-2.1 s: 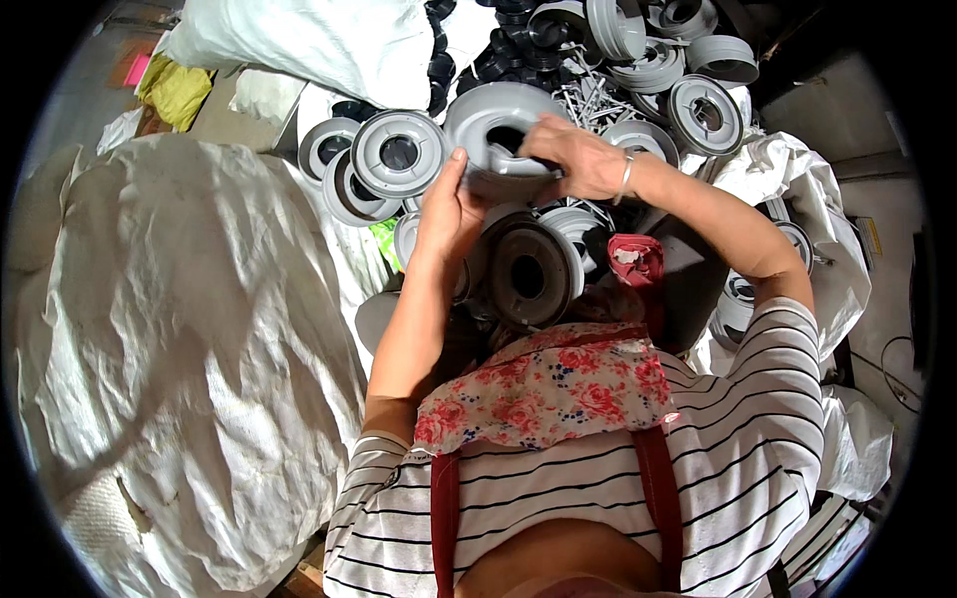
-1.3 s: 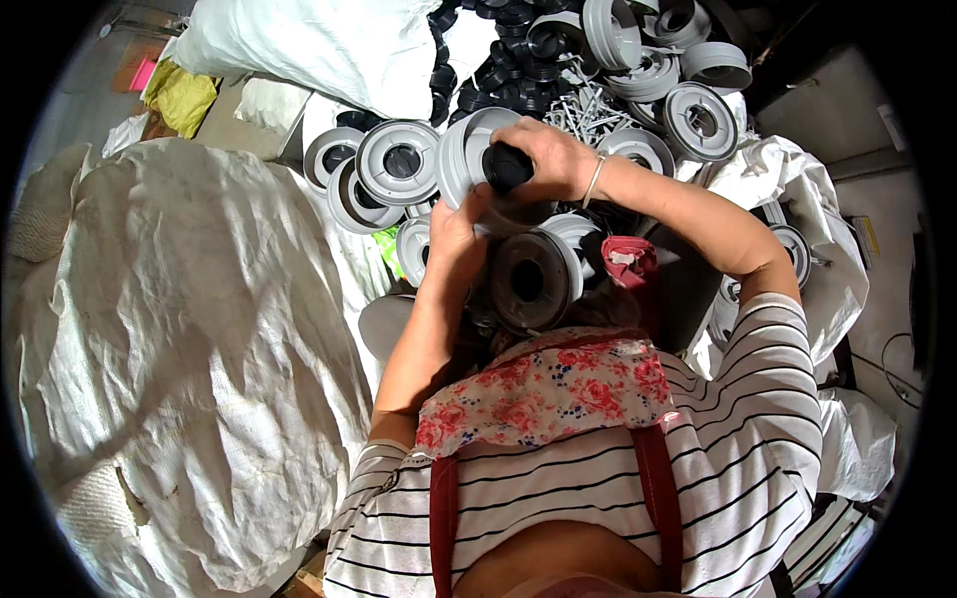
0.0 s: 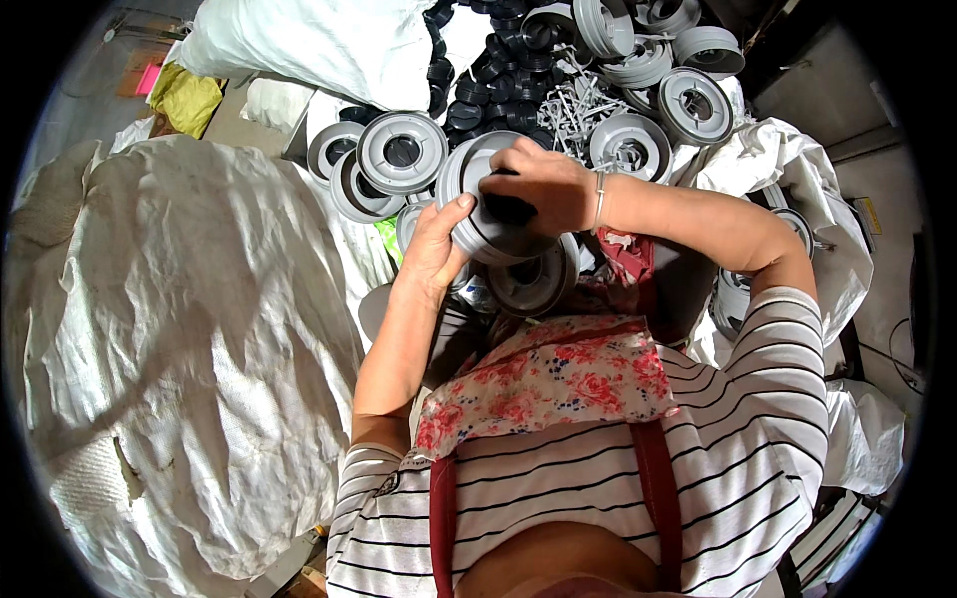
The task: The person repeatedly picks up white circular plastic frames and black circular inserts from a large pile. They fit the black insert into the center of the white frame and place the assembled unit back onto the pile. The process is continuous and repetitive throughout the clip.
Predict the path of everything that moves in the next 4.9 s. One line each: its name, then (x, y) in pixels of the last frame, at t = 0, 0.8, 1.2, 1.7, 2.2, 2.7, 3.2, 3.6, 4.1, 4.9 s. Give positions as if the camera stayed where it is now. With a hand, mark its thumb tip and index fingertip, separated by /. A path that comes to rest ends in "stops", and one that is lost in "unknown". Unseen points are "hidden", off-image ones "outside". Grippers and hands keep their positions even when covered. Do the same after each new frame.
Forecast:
white circular plastic frame: (495, 197) (480, 162) (467, 156) (473, 153) (430, 152) (528, 110) stops
white circular plastic frame: (628, 148) (628, 148) (628, 148) (628, 148) (623, 160) (546, 148) (492, 168) (501, 138) (504, 164) (531, 172)
black circular insert: (507, 200) (497, 155) (489, 160) (487, 159) hidden hidden hidden hidden hidden hidden
black circular insert: hidden hidden hidden hidden hidden hidden (529, 60) (507, 129) (517, 163) hidden
left hand: (464, 194)/(479, 181) (474, 187)/(481, 172) (489, 203)/(478, 177) (483, 202)/(471, 177) (454, 228)/(407, 185) (489, 149)/(509, 144) (440, 178)/(453, 166) (462, 152)/(482, 131) (473, 182)/(482, 157) (537, 216)/(520, 169)
right hand: (527, 213)/(487, 188) (490, 184)/(494, 139) (477, 154)/(492, 163) (487, 172)/(506, 188) (596, 134)/(611, 110) (554, 138)/(565, 110) (533, 67)/(533, 60) (512, 110)/(511, 102) (539, 190)/(490, 128) (559, 43)/(580, 40)

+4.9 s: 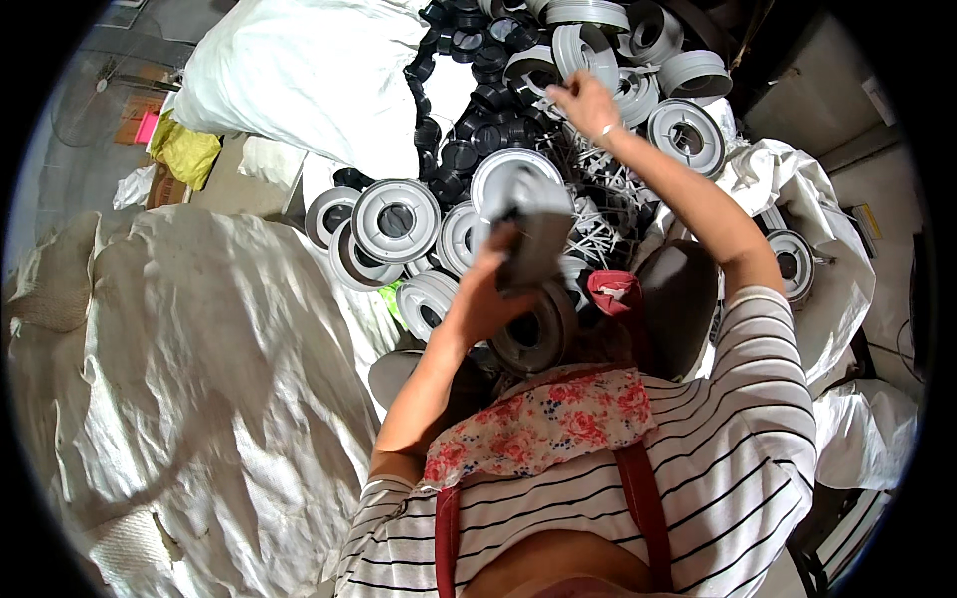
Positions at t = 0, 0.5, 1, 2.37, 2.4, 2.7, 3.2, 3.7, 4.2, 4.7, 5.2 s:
white circular plastic frame: (528, 227) (597, 256) stops
white circular plastic frame: (585, 57) (450, 183) (427, 196) (473, 220) (469, 219) (471, 221) (444, 197) (451, 205) stops
white circular plastic frame: (532, 73) (532, 73) (532, 73) (532, 73) (532, 73) (532, 73) (532, 73) (554, 123) (511, 168) (533, 219) (537, 250)
black circular insert: hidden hidden (532, 47) (495, 217) (492, 213) (494, 220) (442, 207) stops
black circular insert: hidden hidden hidden (579, 104) (579, 104) (579, 104) (581, 93) (615, 93) (533, 168) (539, 222) (535, 251)
left hand: (532, 285)/(513, 238) (431, 180)/(452, 177) (431, 219)/(436, 211) (488, 253)/(475, 222) (487, 252)/(473, 220) (485, 254)/(469, 220) (536, 229)/(505, 167) (564, 168)/(560, 142) (499, 184)/(507, 165) (491, 211)/(511, 206) (525, 293)/(520, 252)
right hand: (546, 92)/(568, 84) (497, 202)/(501, 191) (515, 61)/(539, 58) (486, 236)/(502, 205) (486, 236)/(504, 208) (487, 198)/(482, 225) (570, 101)/(600, 61) (625, 93)/(615, 78) (536, 203)/(515, 141) (560, 237)/(513, 214) (552, 69)/(581, 44)

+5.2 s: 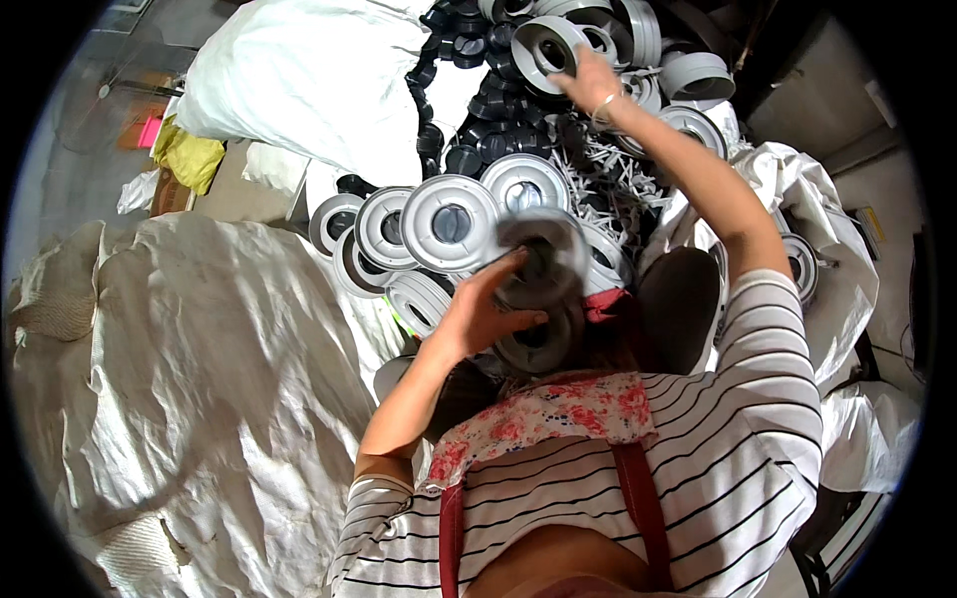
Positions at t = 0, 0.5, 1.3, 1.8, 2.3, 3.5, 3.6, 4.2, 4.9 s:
white circular plastic frame: (550, 55) (472, 165) (471, 186) (479, 211) (453, 194) (379, 203) stops
white circular plastic frame: (597, 42) (597, 42) (597, 42) (597, 42) (597, 42) (460, 183) (461, 173) (469, 178) (506, 252)
black circular insert: hidden (511, 111) (488, 179) (496, 204) (472, 192) (373, 200) stops
black circular insert: hidden hidden hidden hidden hidden (499, 66) (532, 88) (477, 172) (506, 254)
left hand: (527, 304)/(521, 263) (436, 182)/(456, 167) (456, 211)/(464, 187) (468, 239)/(467, 205) (475, 232)/(450, 204) (451, 181)/(454, 175) (451, 173)/(454, 167) (449, 207)/(457, 182) (443, 224)/(471, 223)
right hand: (550, 76)/(578, 49) (513, 137)/(524, 141) (493, 205)/(478, 144) (502, 240)/(477, 176) (472, 209)/(500, 192) (507, 88)/(497, 81) (540, 95)/(533, 88) (492, 201)/(482, 155) (540, 277)/(484, 227)

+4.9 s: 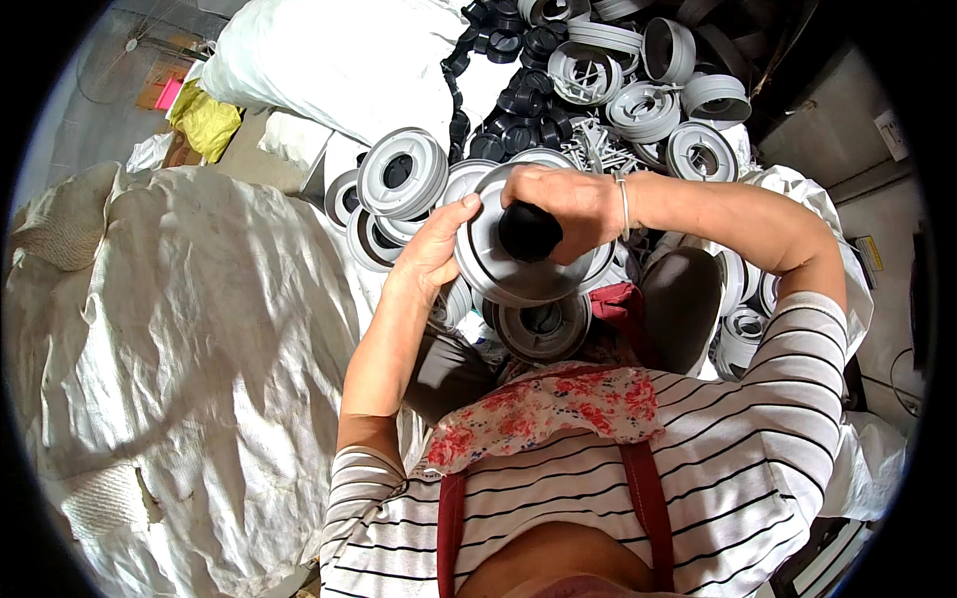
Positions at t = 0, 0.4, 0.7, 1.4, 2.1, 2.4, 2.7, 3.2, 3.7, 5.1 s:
white circular plastic frame: (523, 235) (516, 196) (493, 176) (409, 172) (365, 175) stops
white circular plastic frame: (583, 72) (583, 72) (583, 72) (583, 72) (580, 105) (579, 139) (477, 133) (451, 163) (502, 214) (479, 245)
white circular plastic frame: (604, 36) (604, 36) (604, 36) (604, 36) (597, 55) (633, 120) (617, 183) stops
black circular insert: (529, 230) (523, 196) (513, 180) hidden hidden hidden hidden hidden hidden hidden
black circular insert: hidden hidden hidden hidden hidden hidden hidden (518, 105) (513, 211) (503, 242)
left hand: (471, 196)/(496, 200) (477, 198)/(501, 187) (506, 214)/(504, 194) (459, 216)/(388, 176) (507, 149)/(495, 139) (588, 173)/(564, 146) (509, 161)/(483, 145) (448, 167)/(446, 160) (465, 226)/(484, 200) (518, 298)/(497, 266)
right hand: (559, 257)/(511, 202) (540, 223)/(505, 167) (499, 167)/(513, 187) (522, 122)/(539, 100) (629, 96)/(641, 62) (654, 161)/(661, 141) (562, 107)/(579, 111) (524, 92)/(527, 95) (534, 239)/(497, 181) (501, 265)/(497, 226)

